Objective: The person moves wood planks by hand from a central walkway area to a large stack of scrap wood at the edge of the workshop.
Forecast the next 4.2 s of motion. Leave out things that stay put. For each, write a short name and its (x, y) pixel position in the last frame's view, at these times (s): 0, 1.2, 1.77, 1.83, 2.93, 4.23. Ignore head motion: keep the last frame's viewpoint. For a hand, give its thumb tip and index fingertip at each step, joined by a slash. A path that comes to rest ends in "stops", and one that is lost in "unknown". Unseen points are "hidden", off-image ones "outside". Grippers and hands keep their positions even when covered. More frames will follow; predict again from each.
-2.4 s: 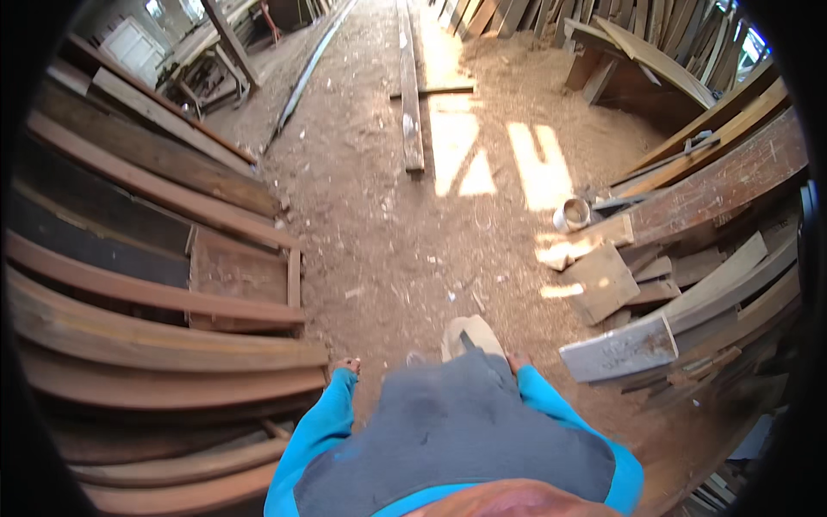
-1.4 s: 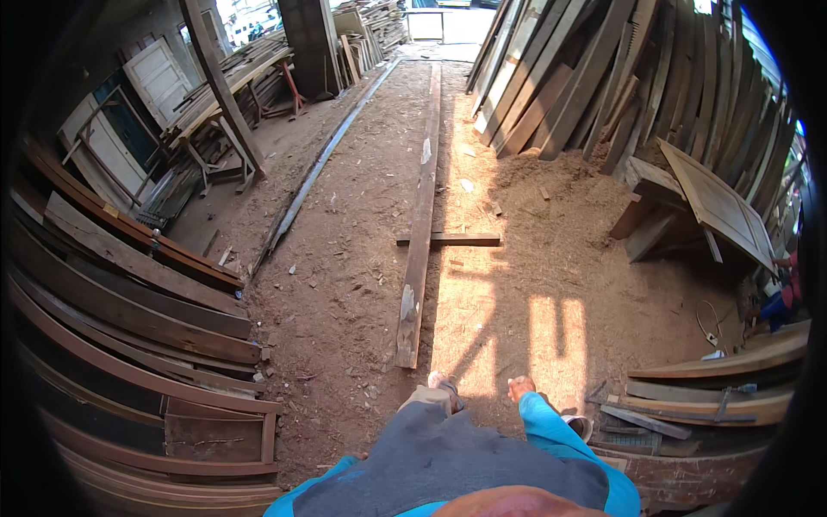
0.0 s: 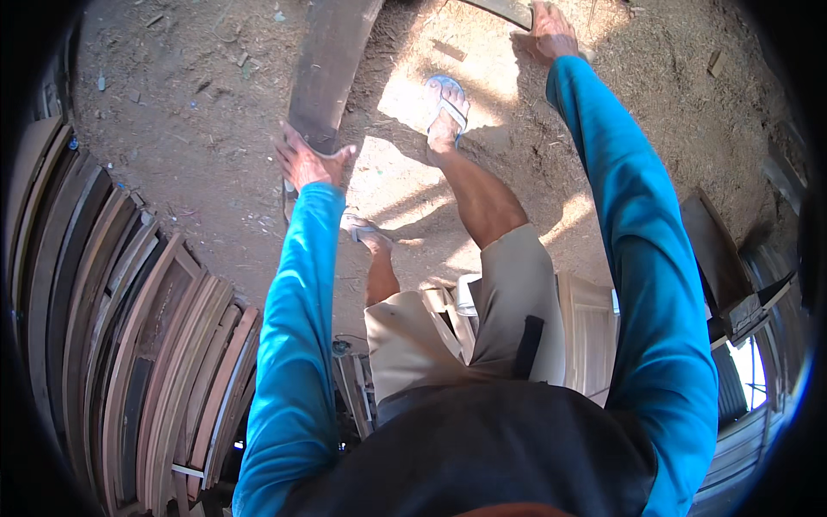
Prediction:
short dark wooden beam: (507, 10) hidden (312, 282) (314, 290) (269, 361) (304, 384)
weathered plank with notched end: (326, 78) (293, 103) stops
left hand: (345, 149)/(282, 126) (352, 352)/(343, 337) (375, 361)/(381, 353) (369, 361)/(375, 352) (330, 363)/(333, 360) (328, 381)/(330, 376)
right hand: (519, 25)/(535, 2) (554, 286)/(558, 271) (322, 309)/(313, 288) (310, 314)/(300, 294) (258, 356)/(250, 352) (291, 371)/(288, 369)

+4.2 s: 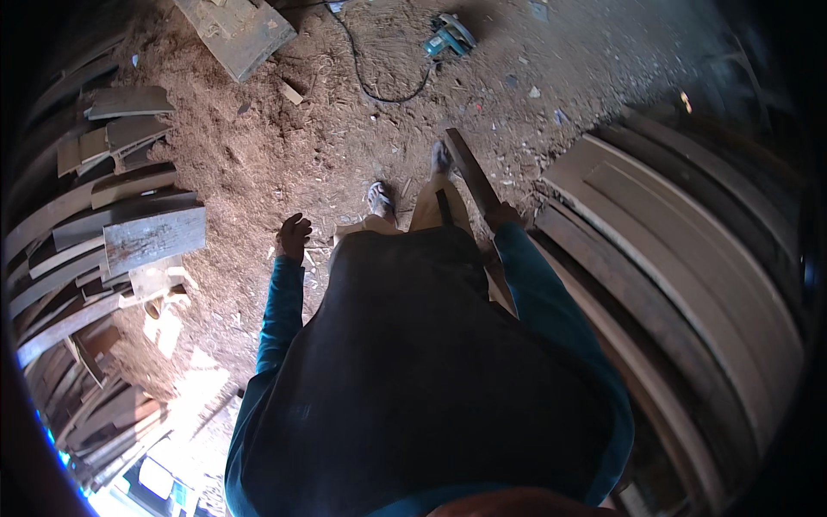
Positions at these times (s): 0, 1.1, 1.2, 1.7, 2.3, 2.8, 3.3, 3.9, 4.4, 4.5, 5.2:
short dark wooden beam: (474, 178) (451, 116) (444, 104) (416, 66) (387, 100) (387, 100) hidden hidden hidden hidden hidden
black power cord: (372, 96) (398, 89) (392, 67) (404, 65) (325, 122) (325, 122) hidden hidden hidden hidden hidden
left hand: (304, 224)/(303, 217) (389, 94)/(389, 92) (388, 75)/(385, 73) (404, 96)/(398, 83) (420, 315)/(422, 317) (374, 357)/(379, 355) (325, 383)/(336, 378) (293, 406)/(301, 402) (248, 436)/(251, 434) (246, 434)/(250, 432) (244, 406)/(250, 400)
right hand: (488, 213)/(501, 213) (485, 179)/(493, 168) (479, 168)/(487, 157) (454, 126)/(461, 117) (494, 164)/(500, 165) (334, 225)/(337, 218) (268, 272)/(262, 266) (210, 367)/(206, 362) (205, 374)/(202, 368) (204, 392)/(201, 383) (234, 400)/(236, 388)

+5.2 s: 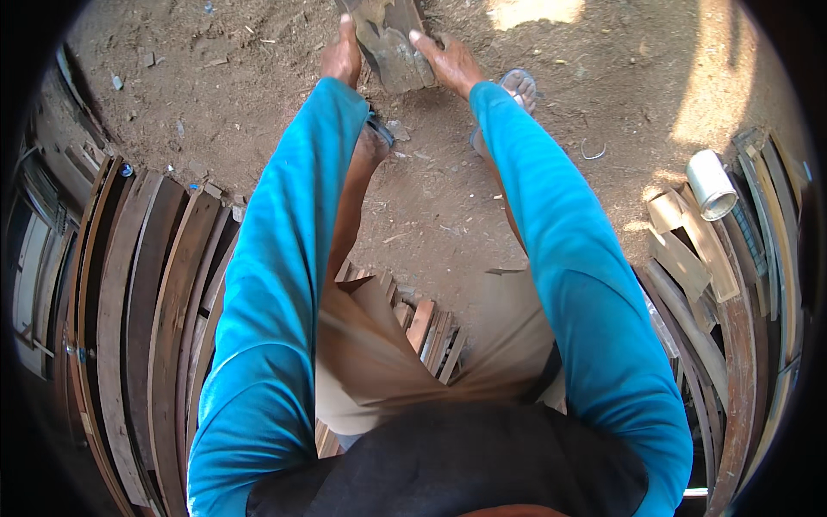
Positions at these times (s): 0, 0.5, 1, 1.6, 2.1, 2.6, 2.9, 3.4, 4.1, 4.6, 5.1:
weathered plank with notched end: (385, 28) (379, 25) outside (428, 302) outside hidden hidden hidden hidden hidden hidden
left hand: (345, 22)/(352, 33) (321, 20)/(360, 13) (315, 51)/(353, 42) (382, 296)/(430, 234) outside unknown
right hand: (416, 38)/(444, 38) (438, 14)/(426, 32) (448, 135)/(487, 93) (500, 363)/(527, 284) outside unknown

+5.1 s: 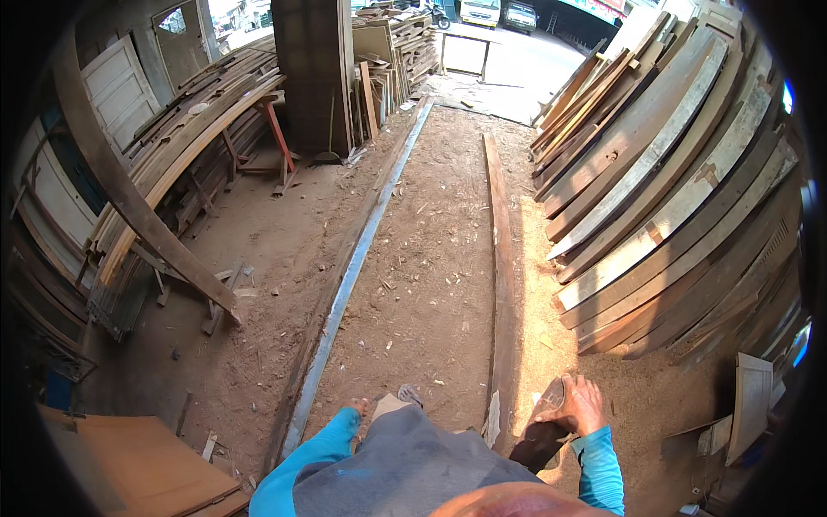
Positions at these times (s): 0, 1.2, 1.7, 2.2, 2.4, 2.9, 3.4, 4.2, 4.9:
weathered plank with notched end: (543, 433) (484, 46) (480, 74) (465, 68) (460, 64) (458, 50) (457, 46) (445, 39) (429, 35)
left hand: (365, 400)/(364, 405) (431, 133)/(442, 146) (431, 91)/(442, 93) (427, 77)/(432, 81) (426, 73)/(432, 77) (429, 57)/(431, 61) (439, 58)/(439, 63) (428, 43)/(425, 49) (421, 36)/(419, 43)
right hand: (543, 421)/(572, 379) (498, 42)/(519, 28) (519, 54)/(528, 58) (500, 55)/(504, 61) (493, 51)/(497, 56) (489, 40)/(490, 44) (471, 31)/(471, 34) (461, 31)/(463, 35) (445, 28)/(445, 31)

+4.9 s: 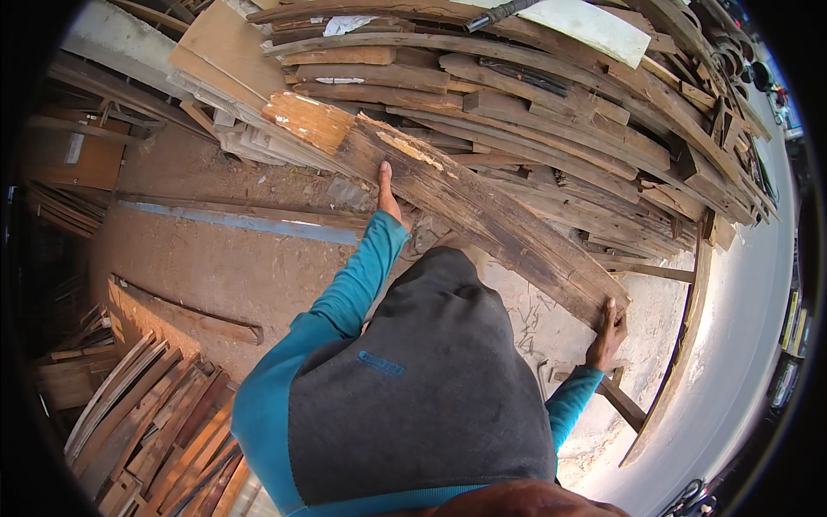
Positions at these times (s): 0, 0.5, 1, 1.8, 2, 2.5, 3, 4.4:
weathered plank with notched end: (465, 207) (478, 123) (495, 123) (459, 158) (452, 158) (487, 185) (507, 199) (467, 187)
black metal nail puller: (523, 75) (523, 75) (523, 75) (523, 77) (528, 81) (715, 185) (706, 306) (705, 248)
short brown wood offcut: (562, 129) (562, 129) (562, 129) (562, 129) (562, 129) (562, 129) (562, 129) (598, 125)
left hand: (381, 166)/(394, 168) (384, 101)/(382, 113) (387, 99)/(385, 107) (388, 132)/(379, 142) (388, 134)/(383, 142) (399, 133)/(380, 139) (460, 162)/(437, 169) (414, 175)/(409, 184)
right hand: (614, 301)/(611, 299) (617, 181)/(621, 189) (618, 169)/(628, 176) (544, 103)/(546, 96) (541, 109)/(544, 105) (684, 220)/(695, 215) (693, 323)/(700, 321) (566, 121)/(582, 101)

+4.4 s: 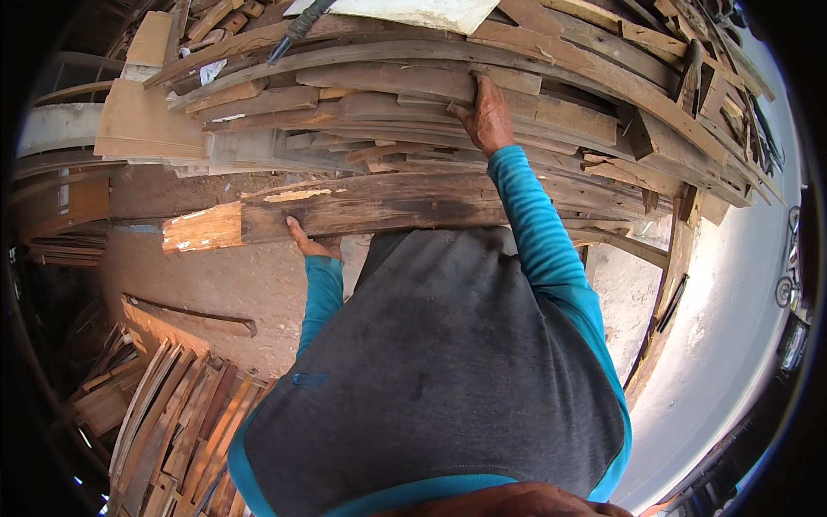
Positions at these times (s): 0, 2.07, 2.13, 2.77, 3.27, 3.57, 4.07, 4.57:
weathered plank with notched end: (355, 207) (354, 196) (354, 198) (343, 193) (342, 183) (336, 173) (373, 147) (360, 154)
short brown wood offcut: (504, 103) (486, 96) (485, 100) (468, 94) hidden hidden hidden hidden
left hand: (287, 221)/(300, 215) (291, 218)/(300, 216) (290, 218)/(300, 218) (298, 205)/(308, 204) (305, 196)/(312, 196) (297, 198)/(308, 188) (278, 162)/(292, 151) (293, 157)/(306, 153)
right hand: (455, 108)/(475, 76) (532, 97)/(546, 75) (536, 106)/(548, 76) (530, 121)/(544, 79) unknown

